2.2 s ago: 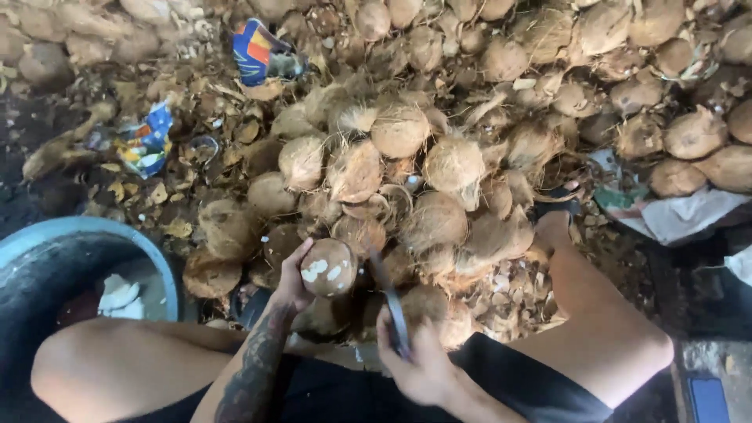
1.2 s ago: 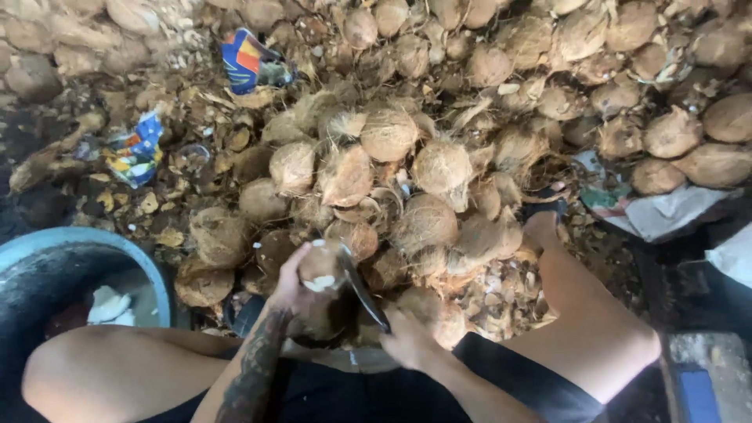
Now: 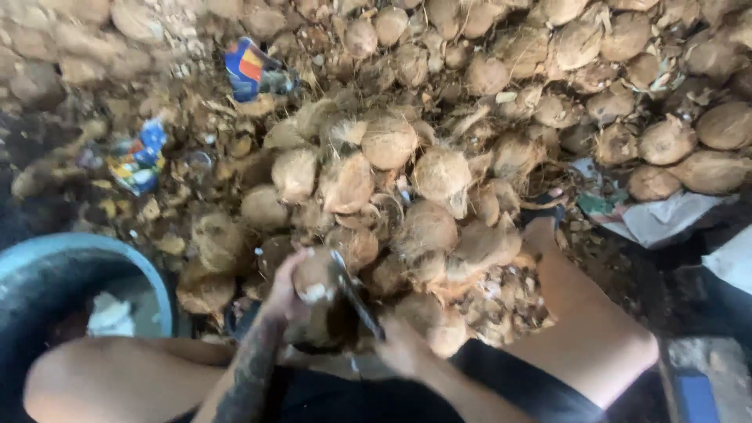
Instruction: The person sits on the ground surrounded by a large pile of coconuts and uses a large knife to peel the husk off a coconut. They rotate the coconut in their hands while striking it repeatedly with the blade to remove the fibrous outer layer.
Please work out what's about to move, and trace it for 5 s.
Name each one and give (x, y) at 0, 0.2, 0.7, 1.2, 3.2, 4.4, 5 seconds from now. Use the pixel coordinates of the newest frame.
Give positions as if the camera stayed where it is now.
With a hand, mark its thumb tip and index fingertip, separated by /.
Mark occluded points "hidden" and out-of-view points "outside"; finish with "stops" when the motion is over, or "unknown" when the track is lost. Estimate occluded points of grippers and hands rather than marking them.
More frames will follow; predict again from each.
large knife with dark blade: (358, 302) (381, 319) (375, 311) (529, 309) (387, 315) (373, 312) (375, 313)
left hand: (303, 252)/(316, 255) (304, 264)/(318, 255) (293, 249)/(317, 250) (290, 241)/(311, 245) (308, 245)/(332, 254) (307, 249)/(329, 257) (306, 250)/(318, 260)
right hand: (377, 345)/(371, 345) (372, 363)/(377, 352) (375, 359)/(382, 365) (452, 377)/(420, 387) (388, 336)/(389, 339) (395, 345)/(390, 338) (396, 346)/(391, 324)

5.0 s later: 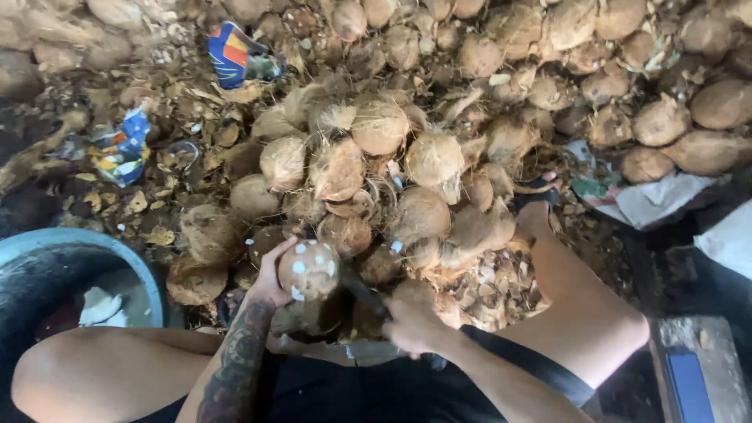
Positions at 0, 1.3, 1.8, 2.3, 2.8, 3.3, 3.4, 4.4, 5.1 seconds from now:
brown coconut with white patches: (309, 270) (304, 238) (309, 253) (298, 248) (304, 251) (326, 275) (327, 278) (332, 258) (339, 238)
large knife with dark blade: (369, 297) (364, 260) (424, 298) (372, 277) (377, 259) (351, 287) (349, 286) (353, 249) (387, 236)
left hand: (297, 238)/(310, 247) (255, 237)/(296, 215) (283, 233)/(307, 231) (268, 240)/(300, 229) (266, 235)/(314, 226) (310, 252)/(326, 252) (319, 257)/(327, 246) (336, 259)/(329, 229) (357, 247)/(333, 210)
right hand: (391, 328)/(386, 307) (334, 307)/(339, 298) (378, 330)/(385, 331) (368, 302)/(360, 302) (367, 290)/(372, 296) (347, 314)/(353, 258) (347, 315)/(351, 259) (347, 262)/(349, 238) (389, 247)/(384, 220)

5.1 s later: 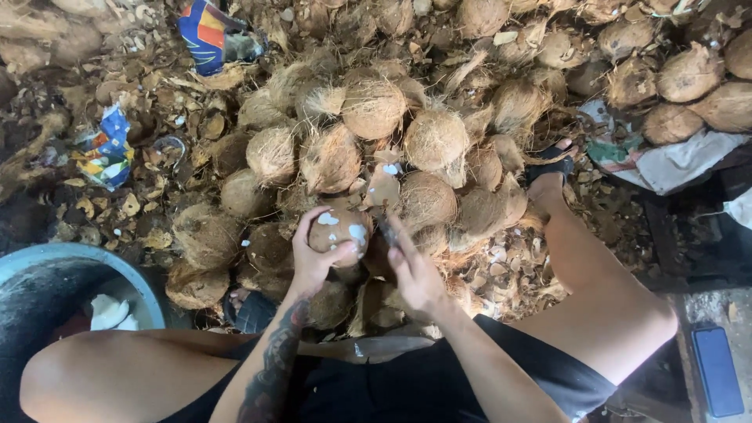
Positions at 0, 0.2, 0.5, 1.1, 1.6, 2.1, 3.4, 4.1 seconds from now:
brown coconut with white patches: (338, 236) (344, 234) (343, 231) (338, 230) (337, 231) (333, 234) (324, 230) (324, 227)
large knife with dark blade: (389, 234) (368, 252) (364, 257) (365, 245) (377, 235) (362, 253) (360, 241) (353, 226)
left hand: (359, 245)/(330, 205) (356, 252)/(339, 212) (350, 257)/(344, 207) (354, 255)/(333, 205) (361, 255)/(331, 209) (352, 256)/(329, 207) (346, 248)/(317, 209) (344, 240)/(320, 205)
right hand: (391, 247)/(385, 216) (369, 271)/(364, 234) (368, 279)/(360, 242) (367, 262)/(360, 234) (376, 242)/(368, 227) (366, 271)/(357, 241) (368, 261)/(355, 237) (353, 241)/(347, 217)

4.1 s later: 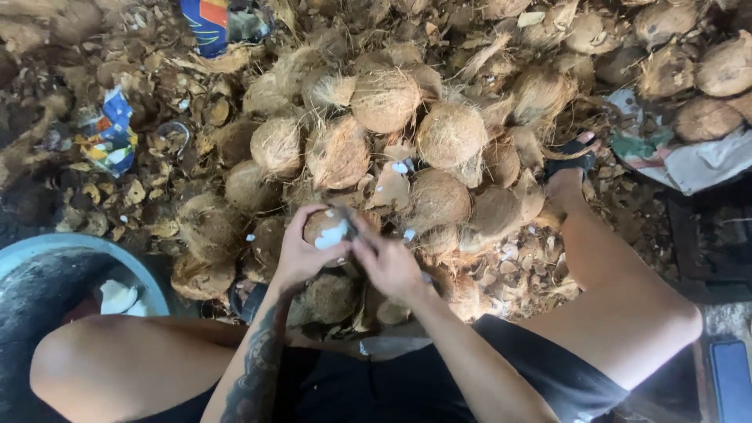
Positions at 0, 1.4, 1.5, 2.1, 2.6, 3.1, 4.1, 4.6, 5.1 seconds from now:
large knife with dark blade: (360, 233) (366, 250) (360, 256) (358, 246) (357, 250) (368, 236) (347, 254) (353, 253) (375, 234)
left hand: (349, 246)/(325, 208) (361, 251)/(321, 215) (358, 252)/(323, 216) (358, 258)/(323, 216) (358, 255)/(320, 216) (356, 262)/(324, 215) (351, 249)/(329, 211) (351, 250)/(328, 217) (325, 215)/(310, 216)
right hand: (358, 249)/(353, 223) (365, 263)/(364, 242) (360, 274)/(358, 250) (357, 266)/(355, 245) (364, 265)/(357, 236) (367, 253)/(357, 234) (344, 276)/(343, 233) (353, 276)/(350, 235) (369, 253)/(372, 223)

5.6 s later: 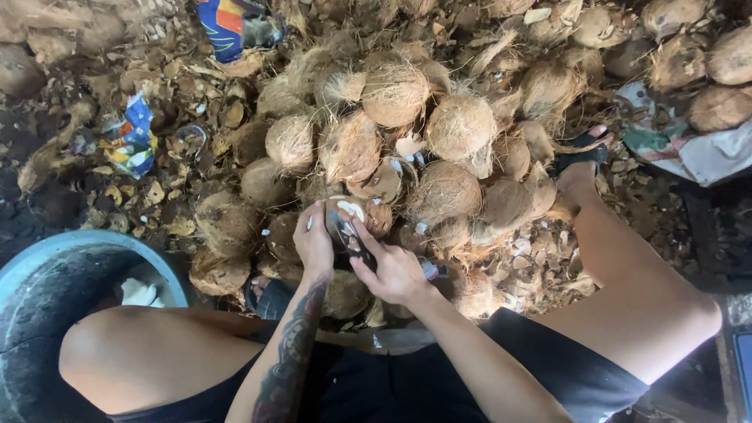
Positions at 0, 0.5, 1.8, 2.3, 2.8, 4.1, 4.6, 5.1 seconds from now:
large knife with dark blade: (356, 242) (366, 231) (357, 231) (374, 227) (353, 223) (353, 230) (360, 220) (379, 224)
left hand: (322, 197)/(321, 201) (326, 199)/(325, 200) (326, 203)/(323, 205) (321, 205)/(319, 211) (327, 208)/(317, 213) (314, 214)/(320, 212) stops
right hand: (355, 263)/(354, 224) (358, 246)/(363, 229) (365, 248)/(359, 219) (367, 237)/(362, 217) (351, 237)/(345, 211) (350, 249)/(349, 225) (358, 237)/(357, 221) (371, 233)/(372, 226)

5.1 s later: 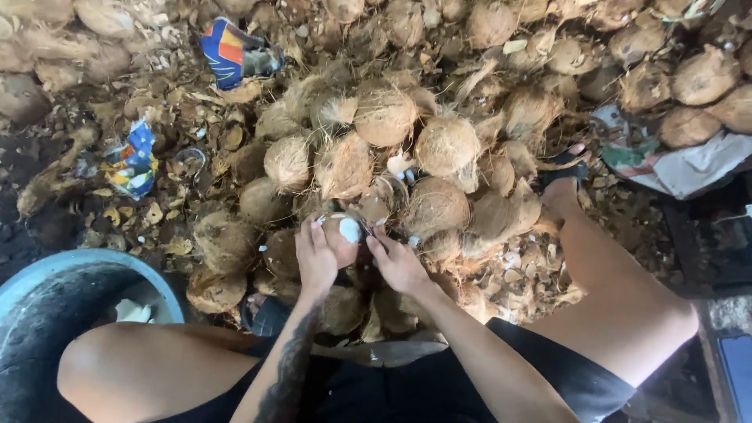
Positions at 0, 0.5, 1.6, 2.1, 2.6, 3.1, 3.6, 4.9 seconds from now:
brown coconut with white patches: (337, 239) (325, 238) (351, 258) (352, 274) (361, 266) (352, 258) (361, 267) (365, 275)
large knife with dark blade: (371, 234) (372, 235) (373, 285) (406, 212) (381, 293) (377, 258) (378, 293) (407, 224)
left hand: (312, 224)/(318, 218) (311, 211)/(320, 220) (349, 275)/(359, 229) (328, 296)/(356, 239) (368, 291)/(369, 240) (370, 294)/(367, 240) (370, 290)/(368, 238) (376, 293)/(366, 242)
right hand: (364, 242)/(365, 236) (366, 251)/(372, 231) (369, 316)/(365, 256) (386, 253)/(388, 218) (383, 322)/(379, 262) (379, 276)/(385, 230) (378, 323)/(373, 268) (408, 264)/(409, 227)

